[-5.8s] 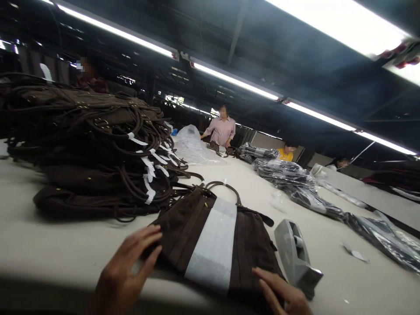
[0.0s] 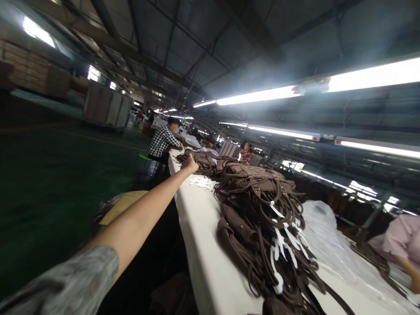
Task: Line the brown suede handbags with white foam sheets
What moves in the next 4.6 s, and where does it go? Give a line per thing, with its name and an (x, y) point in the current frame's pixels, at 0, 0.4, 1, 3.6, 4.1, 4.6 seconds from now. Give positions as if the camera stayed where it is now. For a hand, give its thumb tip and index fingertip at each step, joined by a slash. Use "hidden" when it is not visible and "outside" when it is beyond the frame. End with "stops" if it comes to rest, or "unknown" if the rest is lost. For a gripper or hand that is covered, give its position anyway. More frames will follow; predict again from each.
brown suede handbag with white foam band: (283, 308) outside outside hidden hidden hidden
left hand: (203, 163)/(198, 160) (236, 201)/(237, 195) outside unknown

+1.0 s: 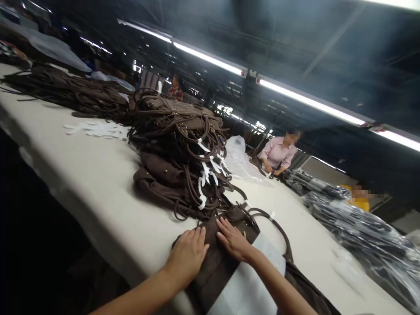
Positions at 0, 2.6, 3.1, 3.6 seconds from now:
brown suede handbag with white foam band: (248, 280) outside outside outside
left hand: (206, 244)/(206, 229) outside unknown
right hand: (218, 234)/(217, 221) outside unknown

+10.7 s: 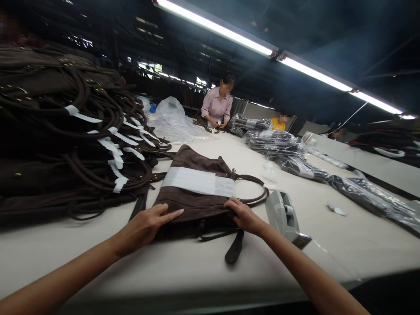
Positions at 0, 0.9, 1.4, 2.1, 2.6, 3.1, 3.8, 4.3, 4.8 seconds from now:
brown suede handbag with white foam band: (196, 189) (191, 195) (191, 197) (185, 201) (184, 204) (187, 206) (219, 150) (192, 179) (139, 225)
left hand: (159, 214)/(183, 209) (153, 224)/(167, 220) (141, 249)/(163, 227) (164, 235)/(180, 226) (160, 242)/(179, 231) (164, 239)/(187, 222) (201, 106)/(204, 109) (103, 121)/(101, 133) (89, 197)/(94, 211)
right hand: (231, 213)/(225, 211) (226, 224)/(219, 227) (225, 246)/(206, 231) (206, 259)/(201, 238) (193, 252)/(192, 232) (223, 258)/(215, 247) (254, 228)/(249, 217) (256, 184)/(262, 162) (235, 196)/(227, 198)

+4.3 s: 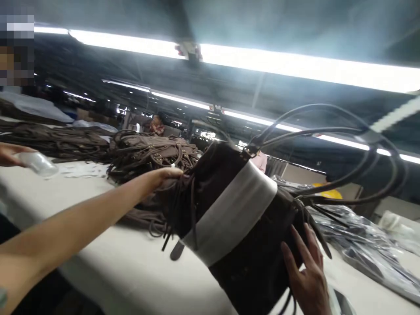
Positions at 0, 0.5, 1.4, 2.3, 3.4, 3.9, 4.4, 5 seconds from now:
brown suede handbag with white foam band: (238, 220) (206, 249) (198, 252) (199, 265) (269, 196) (259, 213) (249, 213) (249, 213)
left hand: (196, 178)/(192, 183) (170, 219)/(165, 231) (162, 230)/(159, 227) unknown
right hand: (285, 246)/(292, 227) (269, 262)/(259, 264) (256, 277)/(266, 262) (257, 277)/(250, 291) (302, 203)/(305, 207) (283, 229)/(286, 227) unknown

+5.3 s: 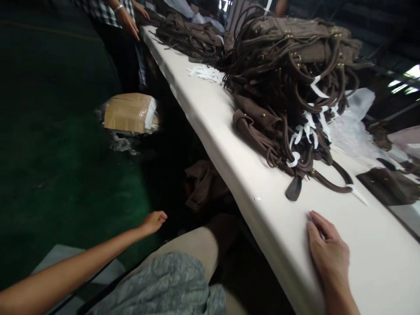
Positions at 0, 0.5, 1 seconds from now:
left hand: (170, 219)/(168, 219) (170, 241)/(167, 242) (175, 227)/(172, 227)

